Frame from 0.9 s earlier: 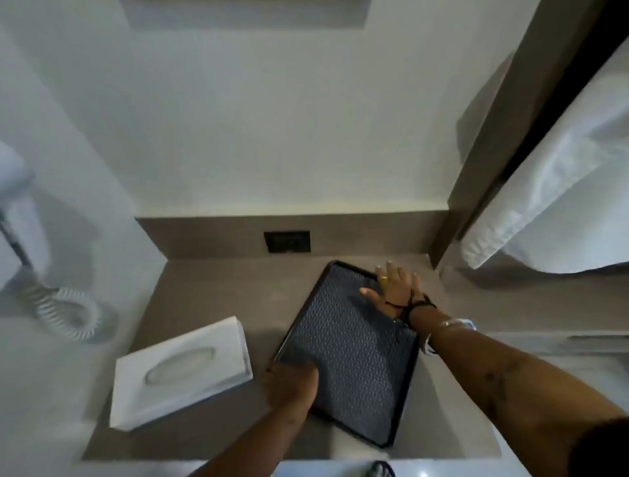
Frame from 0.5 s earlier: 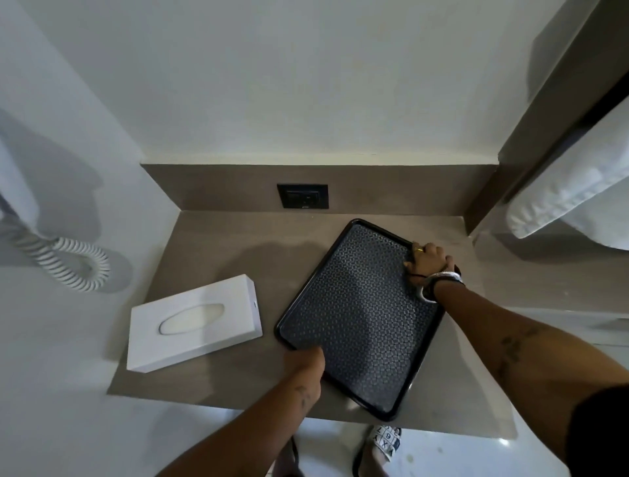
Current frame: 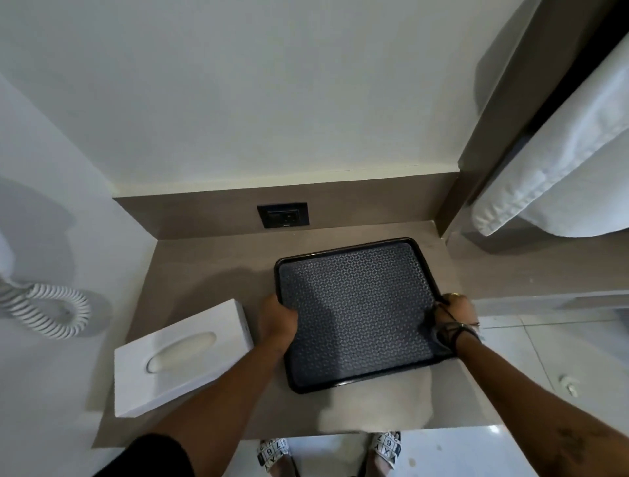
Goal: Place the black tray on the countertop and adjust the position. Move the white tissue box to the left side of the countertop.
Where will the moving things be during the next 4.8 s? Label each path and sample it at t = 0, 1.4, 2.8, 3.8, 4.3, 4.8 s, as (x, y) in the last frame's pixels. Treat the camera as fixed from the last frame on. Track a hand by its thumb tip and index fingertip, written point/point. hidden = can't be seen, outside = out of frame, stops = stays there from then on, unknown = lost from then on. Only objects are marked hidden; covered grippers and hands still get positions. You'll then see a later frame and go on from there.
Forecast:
black textured tray: (361, 312) (351, 312) (344, 275) stops
white tissue box: (182, 356) (182, 356) (182, 356) (168, 313) (166, 315) (161, 307)
left hand: (288, 308)/(293, 312) (345, 395)/(322, 355) (267, 323)/(242, 287) (202, 310)/(146, 284) (198, 309)/(152, 293) (201, 353)/(174, 307)
right hand: (438, 307)/(438, 308) (355, 389)/(375, 350) (306, 398)/(305, 356) (268, 403)/(279, 357) stops

